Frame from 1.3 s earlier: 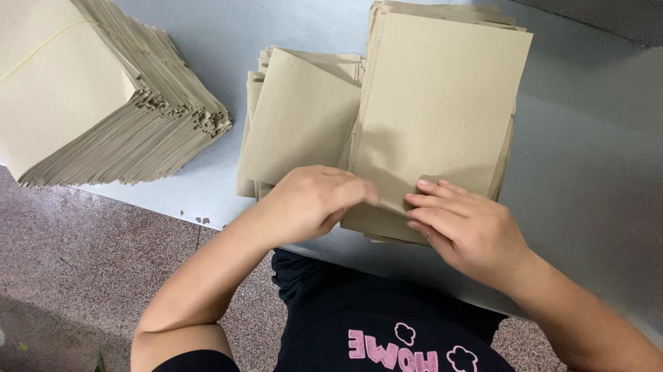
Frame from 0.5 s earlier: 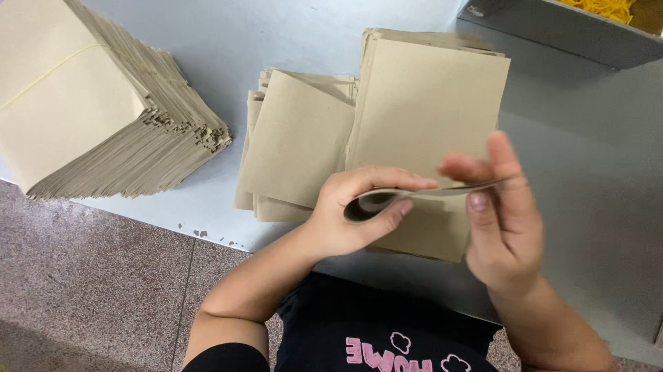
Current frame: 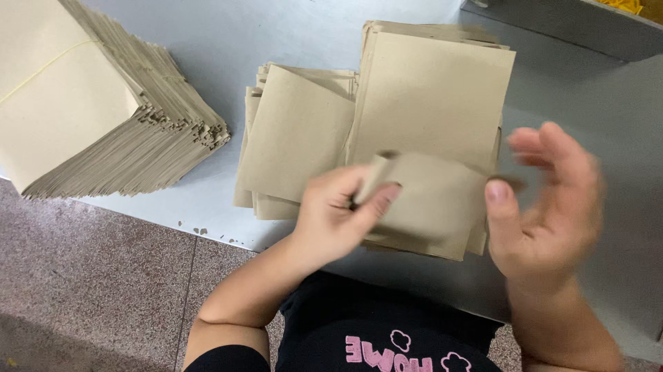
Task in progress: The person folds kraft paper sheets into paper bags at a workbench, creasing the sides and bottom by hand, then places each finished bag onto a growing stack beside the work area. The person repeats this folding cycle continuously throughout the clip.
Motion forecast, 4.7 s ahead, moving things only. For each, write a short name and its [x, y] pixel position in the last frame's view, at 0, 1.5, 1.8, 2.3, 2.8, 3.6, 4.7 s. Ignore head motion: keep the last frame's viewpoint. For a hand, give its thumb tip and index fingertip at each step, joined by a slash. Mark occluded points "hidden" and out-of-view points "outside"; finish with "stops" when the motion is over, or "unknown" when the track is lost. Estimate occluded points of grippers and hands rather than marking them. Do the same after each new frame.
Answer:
kraft paper sheet: [430, 194] [296, 157] stops
kraft paper sheet: [430, 109] [430, 109] [430, 109] [430, 109] [394, 184] [424, 199] [411, 265]
left hand: [390, 195]/[389, 179] [347, 235]/[350, 214] [346, 239]/[358, 214] [340, 240]/[344, 226] [378, 266]/[385, 189] [389, 194]/[387, 174] [417, 245]/[396, 252]
right hand: [492, 185]/[522, 151] [398, 244]/[398, 214] [399, 242]/[397, 213] [396, 243]/[397, 214] [436, 277]/[416, 268] [495, 208]/[481, 218] [424, 223]/[437, 224]

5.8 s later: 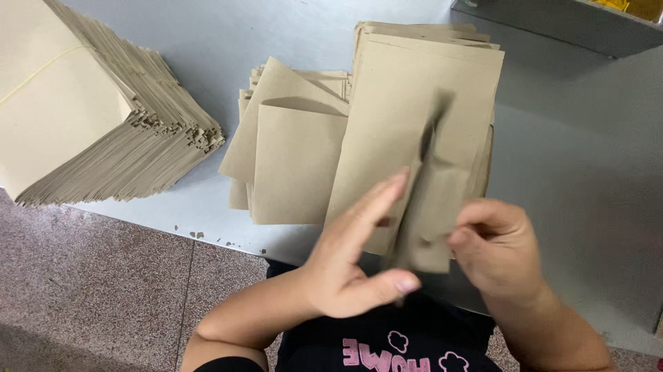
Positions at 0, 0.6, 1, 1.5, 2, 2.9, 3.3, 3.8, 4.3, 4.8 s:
kraft paper sheet: [296, 165] [296, 165] [296, 165] [296, 165] [296, 165] [296, 165] [296, 165] [281, 139] stops
kraft paper sheet: [430, 196] [413, 191] [400, 171] [400, 173] [416, 186] [407, 178] [413, 173] [465, 171] [435, 158] [419, 155]
left hand: [406, 279]/[391, 183] [386, 245]/[377, 245] [323, 216]/[320, 226] [300, 191]/[273, 147] [366, 169]/[370, 154] [349, 179]/[351, 142] [295, 178]/[308, 167] [245, 218]/[245, 168] [341, 258]/[357, 238] [333, 261]/[339, 251]
right hand: [454, 229]/[450, 235] [489, 170]/[488, 151] [482, 163]/[485, 131] [481, 118]/[496, 123] [521, 173]/[518, 140] [486, 192]/[508, 151] [511, 165]/[512, 152] [533, 148]/[525, 154] [496, 141]/[496, 144] [466, 159]/[508, 107]

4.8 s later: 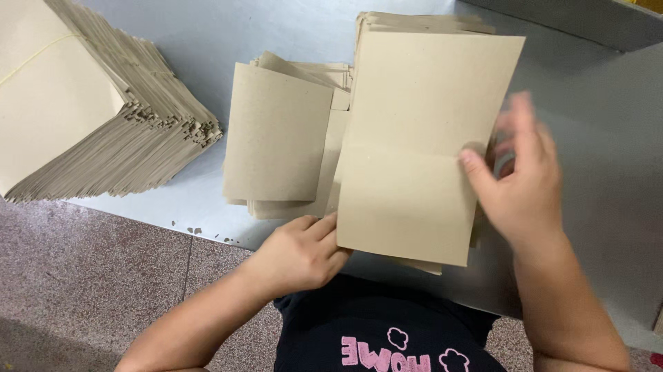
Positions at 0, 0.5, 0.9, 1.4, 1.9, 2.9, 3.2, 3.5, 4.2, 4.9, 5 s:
kraft paper sheet: [420, 150] [418, 141] [417, 134] [401, 198] [408, 206] [431, 241] [393, 217] [293, 152] [299, 173] hidden hidden
stack of folded kraft paper bags: [287, 141] [287, 141] [287, 141] [287, 141] [287, 141] [287, 141] [287, 141] [287, 141] [290, 151] [303, 172] [303, 152]
left hand: [333, 257]/[338, 247] [351, 248]/[361, 235] [354, 214]/[351, 195] [376, 243]/[348, 151] [394, 224]/[370, 171] [400, 262]/[387, 260] [317, 236]/[323, 235] [250, 190]/[231, 171] [282, 160]/[267, 126] [315, 203]/[233, 155] [313, 173]/[257, 144]
right hand: [468, 155]/[512, 102] [397, 251]/[395, 234] [407, 234]/[410, 227] [460, 236]/[470, 229] [435, 210]/[451, 167] [453, 200]/[467, 203] [457, 187]/[465, 185] [401, 225]/[403, 195] [389, 240]/[381, 205] [333, 185]/[333, 83] [327, 166]/[340, 66]

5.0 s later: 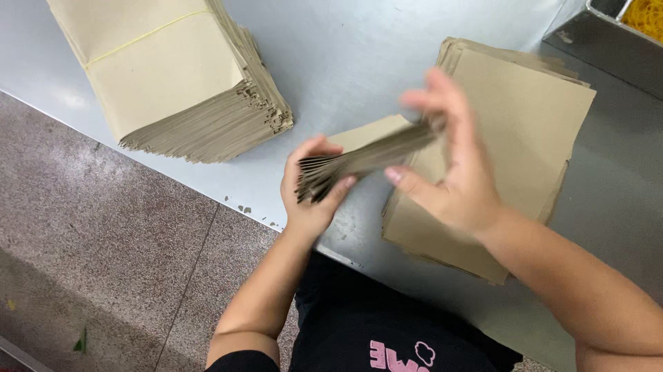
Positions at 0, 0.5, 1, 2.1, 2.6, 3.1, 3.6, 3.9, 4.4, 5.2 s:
stack of folded kraft paper bags: [363, 157] [341, 150] [345, 153] [383, 126] stops
kraft paper sheet: [497, 160] [497, 160] [497, 160] [497, 161] [500, 165] [477, 171] [482, 167] [477, 168] [480, 170] [471, 160]
left hand: [361, 180]/[315, 142] [341, 172]/[303, 138] [322, 168]/[300, 146] [399, 256]/[412, 237] [401, 242]/[405, 228] [423, 159]/[420, 123] [425, 201]/[423, 138] [422, 202]/[419, 138] [365, 132]/[396, 83] [403, 184]/[416, 135]
right hand: [387, 174]/[429, 83] [346, 208]/[374, 103] [381, 159]/[381, 122] [449, 267]/[453, 233] [483, 297]/[483, 268] [511, 202]/[570, 163] [435, 247]/[439, 212] [500, 191]/[528, 152] [509, 211]/[513, 194] [488, 269]/[495, 239]

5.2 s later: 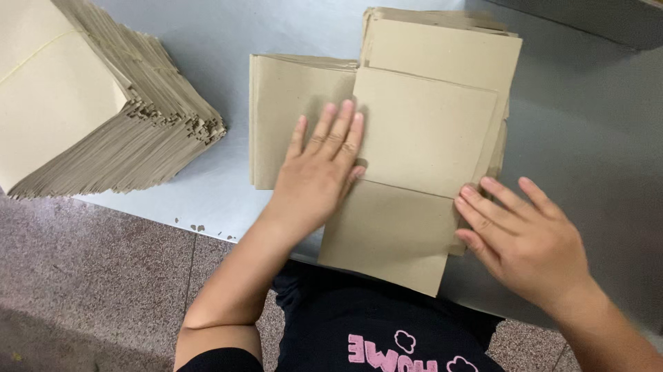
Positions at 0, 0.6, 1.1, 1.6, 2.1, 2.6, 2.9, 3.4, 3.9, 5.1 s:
kraft paper sheet: [420, 132] [400, 149] [303, 125] stops
kraft paper sheet: hidden hidden [433, 131] [433, 131] [433, 131] [434, 129] [433, 129] [435, 126] [434, 124] [422, 204]
left hand: [361, 167]/[363, 116] [360, 177]/[348, 167] [290, 126]/[276, 93] [361, 237]/[379, 210] [347, 233]/[370, 211] [360, 236]/[365, 220] [361, 232]/[365, 220] [349, 238]/[359, 225] [391, 223]/[377, 211] [378, 206]/[381, 191]
right hand: [459, 236]/[461, 205] [395, 240]/[401, 212] [438, 183]/[462, 128] [406, 224]/[411, 184] [405, 244]/[405, 204] [406, 244]/[406, 202] [411, 242]/[409, 202] [422, 212]/[423, 200] [409, 242]/[414, 196] [475, 211]/[501, 171]

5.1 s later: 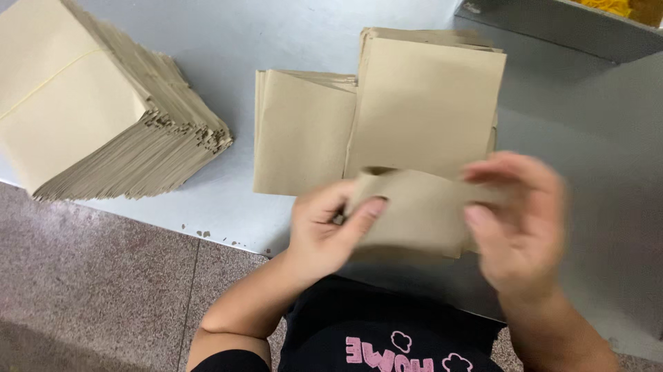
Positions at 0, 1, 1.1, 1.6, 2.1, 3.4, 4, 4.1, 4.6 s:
kraft paper sheet: [420, 209] [300, 133] [301, 130] [301, 130] [301, 130] [301, 130] hidden hidden hidden
kraft paper sheet: [427, 114] [427, 114] [427, 114] [427, 114] [429, 133] [403, 238] [334, 133] [290, 123] [306, 130]
left hand: [377, 212]/[380, 197] [253, 179]/[234, 191] [251, 167]/[218, 154] [353, 237]/[356, 228] [373, 223]/[365, 177] [405, 248]/[394, 246] [262, 185]/[263, 215] [250, 167]/[251, 194] [350, 241]/[358, 212]
right hand: [470, 214]/[494, 176] [395, 252]/[401, 215] [399, 251]/[405, 217] [403, 244]/[404, 227] [412, 237]/[411, 228] [410, 230]/[421, 217] [441, 202]/[461, 159] [398, 242]/[404, 198] [396, 243]/[396, 209]

